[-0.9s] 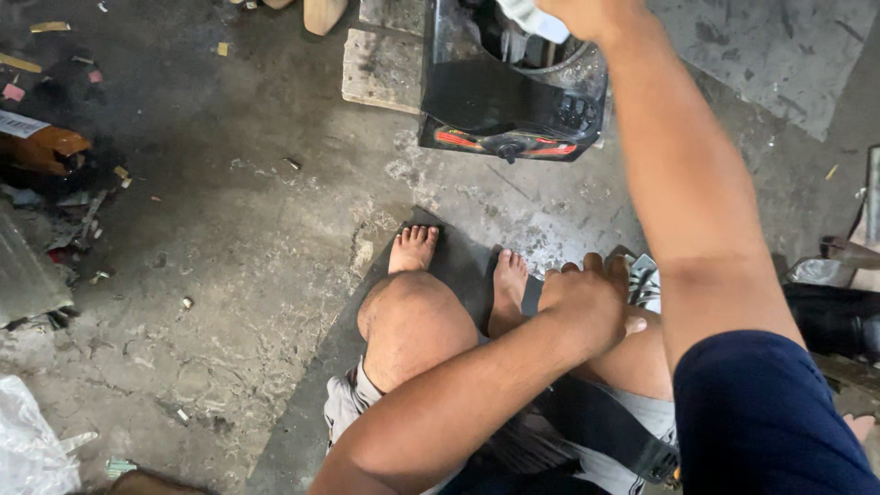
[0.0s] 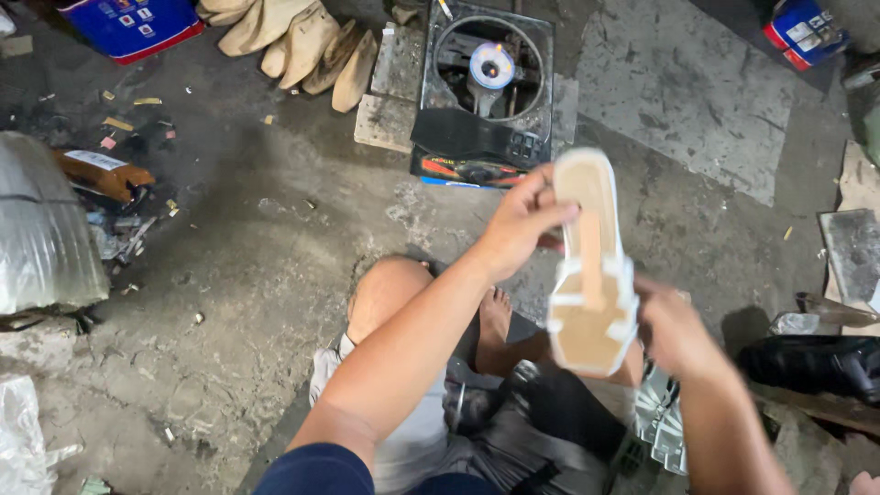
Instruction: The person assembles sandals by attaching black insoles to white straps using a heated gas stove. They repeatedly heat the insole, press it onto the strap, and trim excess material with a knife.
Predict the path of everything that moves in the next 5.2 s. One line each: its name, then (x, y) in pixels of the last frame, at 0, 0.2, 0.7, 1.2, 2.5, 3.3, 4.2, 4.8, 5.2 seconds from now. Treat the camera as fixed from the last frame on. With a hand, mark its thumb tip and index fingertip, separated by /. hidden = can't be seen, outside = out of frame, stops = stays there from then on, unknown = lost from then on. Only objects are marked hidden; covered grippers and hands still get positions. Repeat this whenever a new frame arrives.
white strappy sandal with tan underside: (590, 264) (563, 298) (533, 421) (538, 433) (541, 455) (575, 393) (571, 405) (586, 421) (580, 406)
black rubber sole: (571, 408) (571, 408) outside (579, 473) (581, 464) (596, 424) (595, 427) (593, 443) (579, 431)
left hand: (571, 205)/(564, 174) (567, 244)/(567, 199) (530, 363)/(540, 301) (515, 399)/(541, 358) (551, 420)/(556, 367) (508, 471)/(514, 410) (555, 447)/(539, 393) (575, 441)/(576, 413) (555, 411)/(554, 395)
right hand: (633, 303)/(616, 282) (621, 409)/(628, 387) (715, 494)/outside (590, 459)/(593, 429) (567, 450)/(579, 410) (627, 419)/(641, 407) (619, 418)/(623, 409) (597, 437)/(606, 426) (600, 430)/(611, 416)

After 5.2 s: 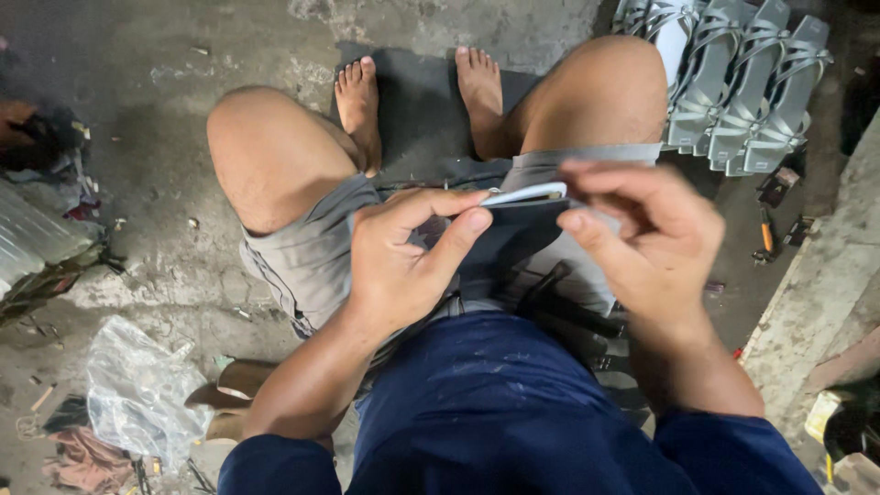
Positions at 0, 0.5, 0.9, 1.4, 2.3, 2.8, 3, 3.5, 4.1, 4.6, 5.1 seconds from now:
white strappy sandal with tan underside: (520, 197) (531, 216) (459, 268) (483, 224) (523, 222) (521, 228) (518, 226) (629, 294) (628, 433) (547, 367) (491, 295)
black rubber sole: (512, 237) (523, 255) (465, 215) (471, 191) (526, 203) (526, 210) (524, 207) (628, 269) (642, 332) (573, 261) (498, 252)
left hand: (483, 217)/(480, 196) (512, 232)/(508, 205) (357, 164)/(339, 110) (523, 242)/(530, 208) (524, 235)/(526, 216) (513, 237)/(511, 221) (510, 235)/(507, 217) (584, 284)/(587, 257) (631, 447)/(632, 418) (526, 386)/(518, 347) (471, 318)/(450, 299)
right hand: (558, 217)/(573, 192) (552, 219)/(554, 202) (550, 279)/(567, 218) (541, 238)/(552, 217) (555, 236)/(563, 215) (574, 250)/(571, 228) (584, 242)/(577, 226) (720, 322)/(714, 287) (655, 456)/(660, 406) (555, 384)/(552, 330) (498, 304)/(503, 269)

